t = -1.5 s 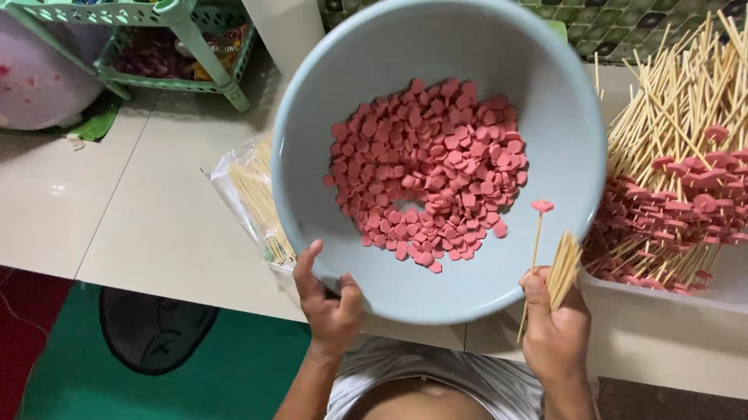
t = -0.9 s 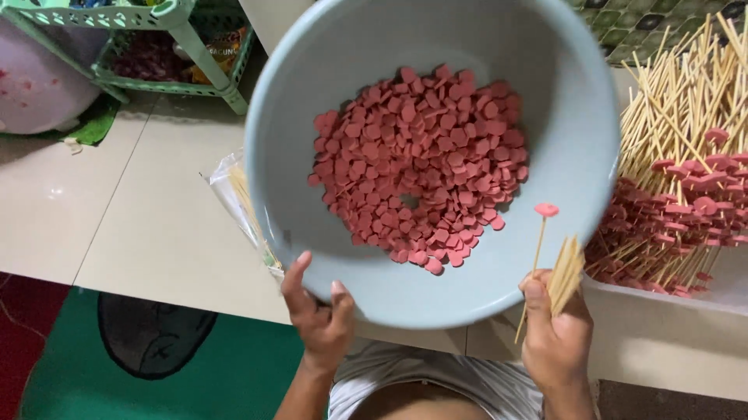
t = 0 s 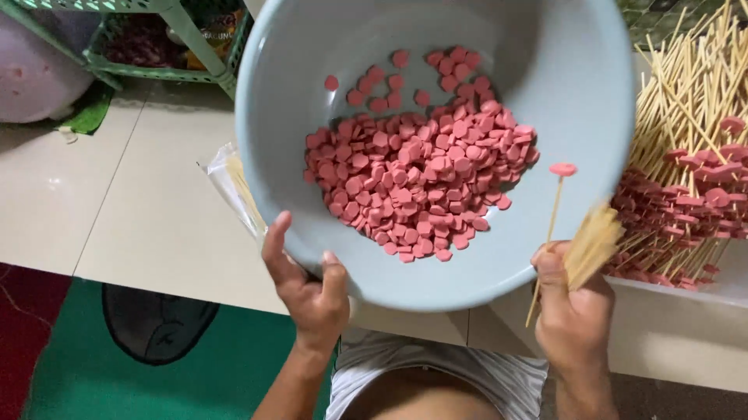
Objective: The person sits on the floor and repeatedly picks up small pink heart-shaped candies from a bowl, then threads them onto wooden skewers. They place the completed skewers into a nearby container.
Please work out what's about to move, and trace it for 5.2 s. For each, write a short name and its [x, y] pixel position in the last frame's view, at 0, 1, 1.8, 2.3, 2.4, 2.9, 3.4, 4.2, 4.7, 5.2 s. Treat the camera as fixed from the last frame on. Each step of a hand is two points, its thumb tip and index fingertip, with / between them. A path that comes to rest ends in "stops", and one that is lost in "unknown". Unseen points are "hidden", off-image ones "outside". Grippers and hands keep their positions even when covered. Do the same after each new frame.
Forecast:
light blue plastic basin: [435, 131] [432, 159] [434, 175] stops
bundle of bare wooden skewers: [588, 252] [566, 245] [496, 151] [467, 114] [463, 114] [440, 112] [454, 130] [444, 66] [455, 87] [455, 126]
wooden skewer with a pink slice: [546, 245] [535, 250] [467, 148] [429, 123] [425, 125] [424, 152] stops
left hand: [326, 258]/[288, 224] [341, 254]/[306, 212] [320, 212]/[264, 164] [345, 205]/[353, 175] [347, 206]/[354, 177] [350, 205]/[361, 174] [451, 114]/[473, 106] [460, 55]/[476, 48] [471, 81]/[487, 66] [461, 116]/[470, 109]
right hand: [546, 256]/[535, 263] [539, 257]/[523, 260] [519, 169]/[501, 163] [445, 124]/[446, 124] [446, 126]/[442, 124] [430, 124]/[421, 119] [431, 149]/[422, 121] [480, 100]/[473, 82] [459, 124]/[464, 60] [450, 150]/[446, 151]

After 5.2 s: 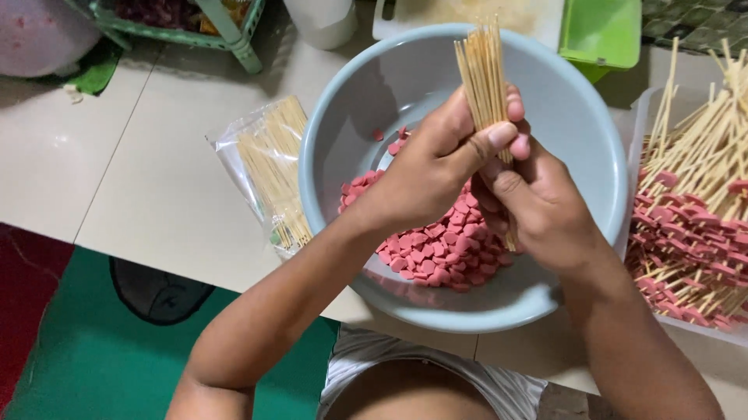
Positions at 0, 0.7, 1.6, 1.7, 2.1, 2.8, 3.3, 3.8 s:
bundle of bare wooden skewers: [496, 134] [482, 151] [474, 158] [481, 148] [474, 158] stops
small pink slice: hidden hidden hidden [410, 168] [380, 117] [385, 116] [389, 118] [393, 122]
left hand: [507, 127]/[518, 118] [401, 208]/[411, 218] [417, 215]/[420, 220] [421, 174]/[420, 171] [388, 130]/[383, 114] [389, 134]/[383, 111] [390, 137]/[387, 117] [385, 138]/[390, 124]
right hand: [484, 160]/[479, 160] [469, 173]/[467, 174] [465, 186]/[467, 176] [468, 184]/[471, 175] [466, 192]/[466, 185] stops

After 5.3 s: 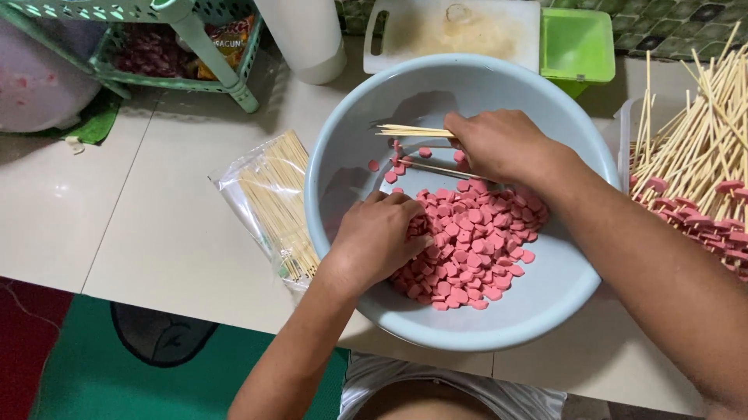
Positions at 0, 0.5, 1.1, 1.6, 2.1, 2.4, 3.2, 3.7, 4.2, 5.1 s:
bundle of bare wooden skewers: [462, 133] [459, 118] [451, 197] [462, 189] [478, 171] [475, 170] [475, 189] [468, 193] [472, 194] [472, 187]
single wooden skewer: [444, 136] [470, 166] [470, 166] [470, 166] [470, 166] [470, 166] hidden hidden hidden hidden
small pink slice: hidden hidden hidden hidden hidden [423, 205] [391, 166] [392, 163] [393, 164] [401, 158]
left hand: [422, 241]/[419, 213] [420, 239]/[418, 213] [399, 236]/[428, 235] [400, 257]/[426, 248] [410, 248]/[413, 253] [428, 212]/[424, 210] [393, 169]/[391, 163] [393, 171]/[394, 160] [393, 170]/[393, 159] [395, 179]/[398, 158]
right hand: [462, 149]/[460, 142] [476, 135]/[465, 130] [464, 221]/[457, 232] [472, 213]/[462, 213] [475, 197]/[469, 181] [476, 198]/[472, 194] [468, 218]/[459, 206] [469, 221]/[461, 213] [473, 223]/[466, 213] [470, 217]/[470, 211]

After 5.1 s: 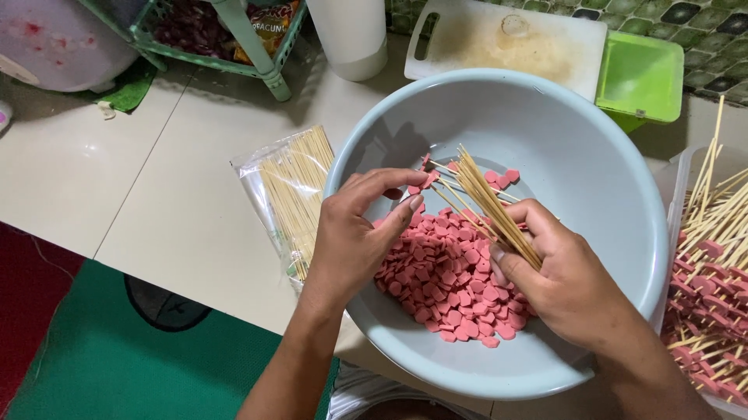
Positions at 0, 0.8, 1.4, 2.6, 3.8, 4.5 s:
bundle of bare wooden skewers: [500, 218] [501, 215] [517, 199] [501, 142] [490, 236] [496, 223]
single wooden skewer: [467, 217] [472, 218] [485, 205] [485, 185] [508, 195] [508, 195]
small pink slice: [429, 180] [431, 179] [449, 169] [427, 163] [444, 164] hidden
left hand: [419, 201]/[426, 180] [424, 210]/[430, 180] [432, 220]/[433, 197] [447, 270]/[453, 253] [431, 276]/[448, 268] [446, 272]/[446, 266]
right hand: [493, 250]/[494, 243] [492, 248]/[488, 238] [508, 227]/[498, 225] [507, 149]/[505, 145] [484, 252]/[478, 250] [492, 248]/[489, 248]

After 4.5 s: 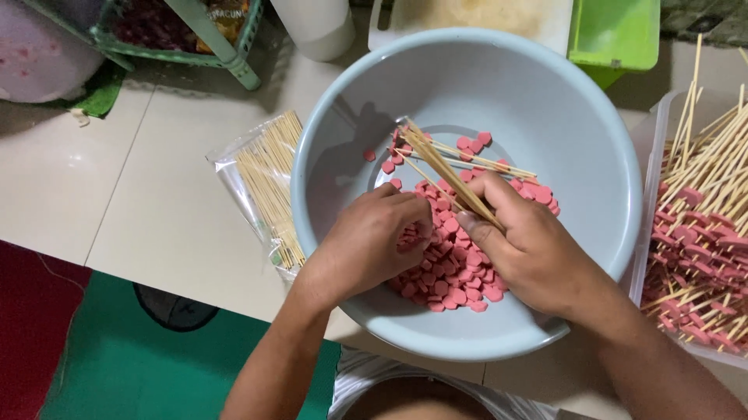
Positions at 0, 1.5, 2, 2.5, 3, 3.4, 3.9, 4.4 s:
bundle of bare wooden skewers: [464, 191] [462, 196] [462, 198] [461, 197] [471, 183] [470, 118] [464, 107] [471, 96]
single wooden skewer: [438, 188] [440, 196] [441, 197] [442, 198] [447, 196] [453, 133] [457, 154] [471, 153]
small pink slice: hidden [387, 161] [391, 161] [395, 165] [398, 164] [400, 120] [400, 130] [399, 128]
left hand: [421, 246]/[419, 240] [388, 177]/[389, 159] [389, 179]/[393, 162] [389, 182]/[396, 164] [401, 189]/[397, 175] [424, 242]/[431, 220] stops
right hand: [462, 217]/[460, 217] [463, 223]/[457, 215] [464, 225]/[455, 214] [462, 224]/[456, 216] [470, 209]/[458, 209] [480, 135]/[490, 143] [474, 120]/[468, 122] [474, 117]/[472, 129]

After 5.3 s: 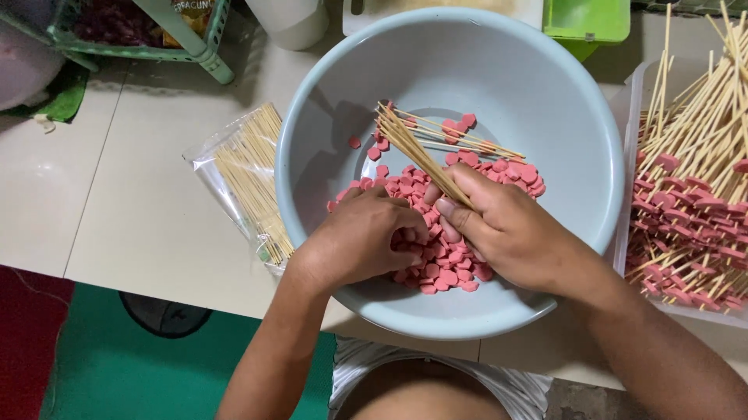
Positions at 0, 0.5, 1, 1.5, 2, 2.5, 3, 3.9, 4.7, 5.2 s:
bundle of bare wooden skewers: [444, 182] [447, 198] [456, 176] [463, 177] [461, 185] [460, 185] [468, 176] [465, 176] [446, 127] [440, 99]
single wooden skewer: hidden hidden [433, 164] [430, 173] [427, 178] [426, 179] [426, 181] [429, 185] [426, 136] [431, 132]
small pink slice: hidden hidden [395, 163] [371, 143] [365, 140] [365, 145] [368, 145] [379, 153] [395, 122] [401, 123]
left hand: [413, 257]/[416, 247] [410, 245]/[413, 249] [399, 173]/[396, 164] [370, 152]/[372, 144] [364, 148]/[363, 139] [371, 159]/[364, 146] [374, 159]/[367, 149] [383, 168]/[375, 159] [413, 223]/[403, 191] [405, 230]/[404, 197]
right hand: [443, 202]/[438, 214] [450, 222]/[438, 206] [454, 198]/[453, 202] [455, 204]/[453, 193] [461, 216]/[452, 201] [457, 213]/[455, 206] [454, 201]/[457, 210] [455, 202]/[457, 211] [470, 146]/[451, 125] [450, 108]/[444, 99]

